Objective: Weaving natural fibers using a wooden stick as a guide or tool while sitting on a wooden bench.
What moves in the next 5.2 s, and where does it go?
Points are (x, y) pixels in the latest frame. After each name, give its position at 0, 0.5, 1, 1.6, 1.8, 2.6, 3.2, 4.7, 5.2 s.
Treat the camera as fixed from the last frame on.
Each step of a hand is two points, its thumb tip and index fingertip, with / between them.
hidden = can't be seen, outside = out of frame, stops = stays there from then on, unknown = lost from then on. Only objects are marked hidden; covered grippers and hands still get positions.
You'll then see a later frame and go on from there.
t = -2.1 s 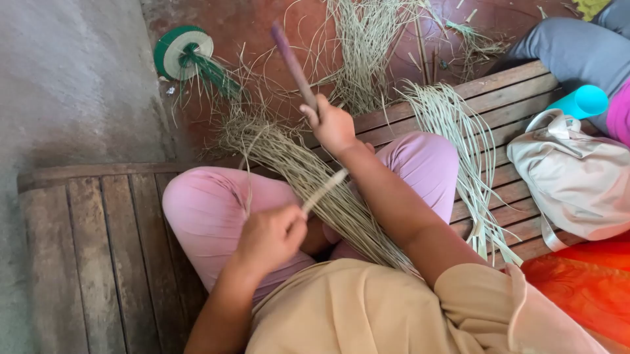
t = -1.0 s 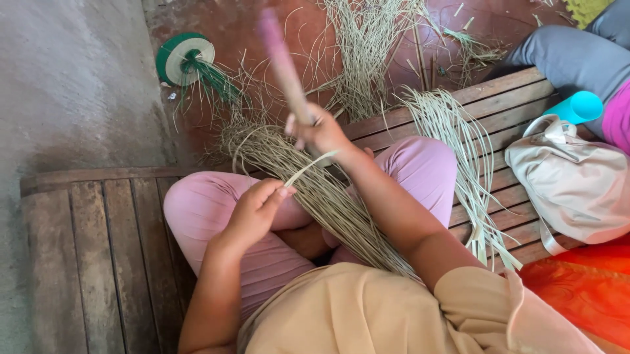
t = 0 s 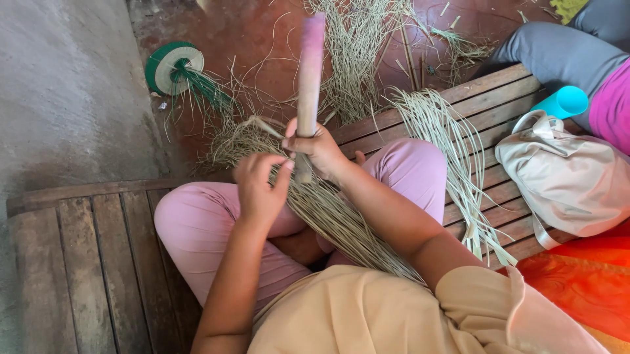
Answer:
flat wooden stick with pink tip: (308, 102) (315, 104) (331, 97) (330, 94) (326, 85) (264, 145) (251, 140) (258, 136) (272, 107)
long pale fiber strip: (281, 140) (279, 133) (295, 141) (314, 95) (310, 101) (325, 131) (323, 138) (319, 129) (320, 118)
left hand: (292, 165)/(285, 161) (308, 177)/(290, 163) (283, 172)/(282, 165) (259, 165)/(260, 161) (264, 161)/(262, 156) (288, 177)/(285, 174) (282, 198)/(277, 197) (284, 196)/(280, 197) (277, 229)/(278, 234)
right hand: (282, 146)/(286, 134) (280, 145)/(288, 139) (291, 135)/(300, 126) (328, 100)/(315, 86) (320, 103)/(322, 97) (277, 162)/(282, 156) (261, 160)/(273, 153) (261, 161)/(276, 155) (275, 129)/(290, 124)

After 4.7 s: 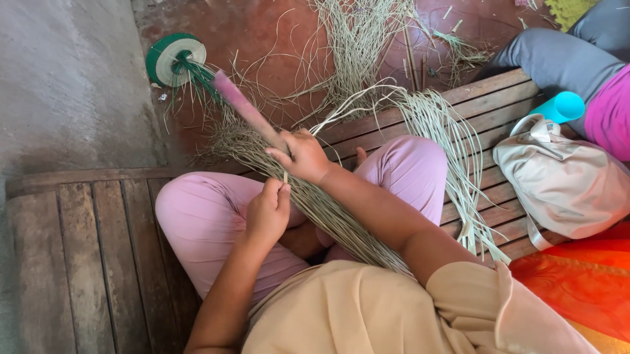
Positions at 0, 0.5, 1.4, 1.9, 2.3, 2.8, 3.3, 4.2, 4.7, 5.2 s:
flat wooden stick with pink tip: (264, 128) (278, 100) (257, 142) (252, 143) (265, 108) (308, 79) (318, 83) (282, 94) (325, 73) (270, 107)
long pale fiber strip: (325, 123) (327, 112) (332, 125) (335, 124) (331, 115) (309, 132) (305, 140) (296, 148) (281, 155) (292, 158)
left hand: (287, 188)/(284, 189) (282, 220)/(282, 225) (285, 180)/(285, 184) (286, 179)/(285, 189) (283, 190)/(285, 195) (232, 207)/(207, 168) (297, 148)/(297, 152) (295, 165)/(291, 167) (264, 178)/(262, 185) (293, 167)/(288, 169)
right hand: (267, 153)/(281, 147) (280, 122)/(295, 117) (265, 163)/(279, 157) (263, 164)/(277, 154) (271, 131)/(287, 124) (304, 102)/(311, 98) (306, 99)/(309, 105) (283, 121)/(299, 114) (312, 85)/(323, 95) (273, 134)/(289, 124)

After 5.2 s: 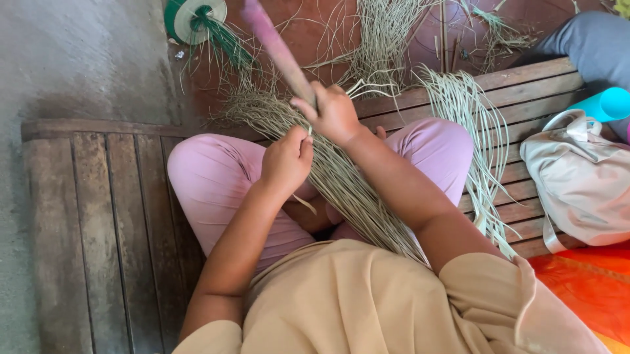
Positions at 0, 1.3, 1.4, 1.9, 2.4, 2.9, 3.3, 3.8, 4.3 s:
flat wooden stick with pink tip: (293, 74) (310, 65) (321, 60) (344, 49) (308, 90) (305, 97) (286, 91) (320, 70) (317, 69)
long pale fiber strip: (310, 131) (314, 128) (315, 128) (244, 128) (241, 84) (244, 72) (305, 100) (304, 97) (280, 92)
left hand: (310, 140)/(305, 142) (305, 151)/(301, 155) (301, 162)/(297, 166) (223, 170)/(231, 172) (237, 101)/(244, 101) (240, 97)/(251, 100) (296, 112)/(301, 120) (299, 108)/(293, 97) (295, 89)/(305, 80)
right hand: (293, 103)/(311, 95) (303, 88)/(320, 80) (312, 78)/(331, 77) (331, 66)/(336, 64) (323, 112)/(327, 110) (321, 117)/(326, 115) (297, 111)/(305, 114) (322, 85)/(316, 110) (327, 85)/(315, 108)

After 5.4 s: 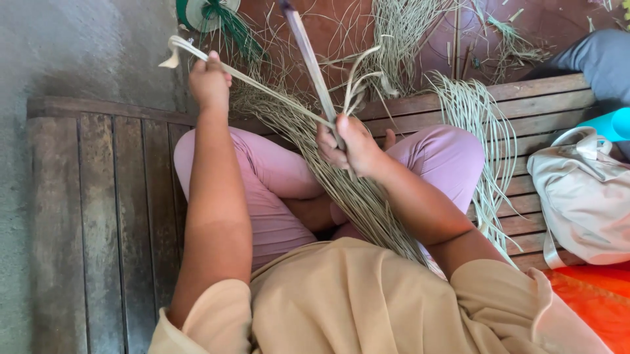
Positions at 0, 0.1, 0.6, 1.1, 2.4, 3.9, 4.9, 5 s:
flat wooden stick with pink tip: (320, 88) (347, 73) (349, 65) (334, 63) (326, 66) (354, 61) (337, 74) (347, 60)
long pale fiber strip: (276, 94) (276, 84) (308, 73) (302, 64) (298, 80) (325, 78) (279, 79) (284, 71)
left hand: (212, 53)/(223, 63) (210, 61)/(226, 70) (333, 86)/(341, 69) (326, 69)/(332, 75) (317, 78)/(324, 88) (339, 78)/(349, 93) (229, 61)/(238, 72) (231, 64)/(244, 69)
right hand: (341, 119)/(335, 146) (360, 93)/(344, 129) (357, 76)/(338, 105) (337, 80)/(329, 93) (330, 86)/(321, 90) (360, 77)/(346, 104) (350, 89)/(335, 119) (349, 85)/(341, 102)

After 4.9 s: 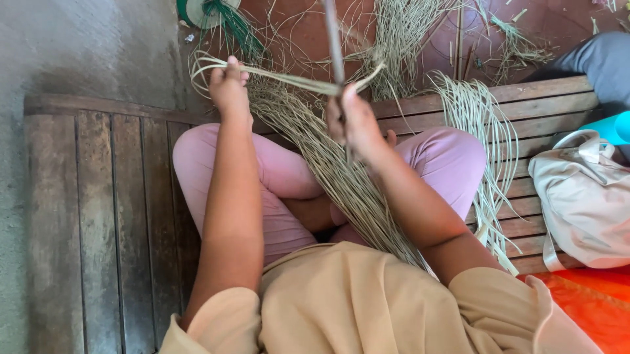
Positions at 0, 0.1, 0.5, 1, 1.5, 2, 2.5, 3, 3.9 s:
flat wooden stick with pink tip: (339, 73) (349, 59) (336, 64) (315, 80) (358, 67) (353, 67) (336, 63) (336, 76) (323, 71)
long pale fiber strip: (281, 78) (285, 69) (336, 86) (307, 87) (312, 86) (328, 80) (327, 73) (288, 94) (295, 75)
left hand: (230, 58)/(239, 69) (232, 61)/(245, 66) (321, 77)/(327, 86) (288, 55)/(294, 70) (237, 82)/(294, 67) (338, 77)/(342, 86) (327, 63)/(330, 69) (234, 77)/(241, 75) (314, 76)/(321, 77)
right hand: (351, 88)/(336, 119) (351, 84)/(342, 102) (339, 76)/(329, 113) (328, 103)/(333, 128) (367, 78)/(349, 107) (352, 86)/(335, 90) (340, 82)/(333, 97) (352, 95)/(337, 126) (329, 93)/(325, 106)

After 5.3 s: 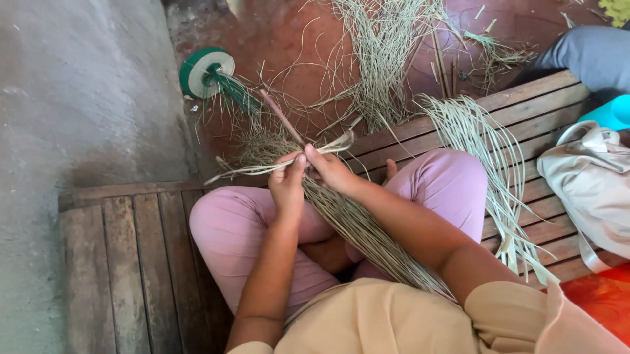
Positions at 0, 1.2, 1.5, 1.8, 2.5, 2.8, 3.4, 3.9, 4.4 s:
flat wooden stick with pink tip: (295, 136) (355, 88) (308, 165) (302, 133) (316, 109) (331, 105) (323, 116) (301, 122) (329, 96)
long pale fiber strip: (285, 163) (315, 95) (184, 108) (331, 111) (327, 167) (318, 184) (320, 161) (320, 171) (306, 184)
left hand: (302, 159)/(299, 153) (268, 157)/(277, 159) (198, 149)/(206, 147) (315, 171)/(316, 171) (321, 196)/(321, 205) (294, 238)/(294, 251) (317, 169)/(315, 171) (319, 183)/(319, 186) (270, 245)/(276, 247)
right hand: (307, 145)/(306, 170) (354, 94)/(342, 114) (318, 182)/(314, 171) (305, 159)/(314, 149) (313, 133)/(324, 126) (324, 123)/(334, 119) (316, 145)/(324, 146) (302, 145)/(314, 136) (324, 113)/(335, 116)

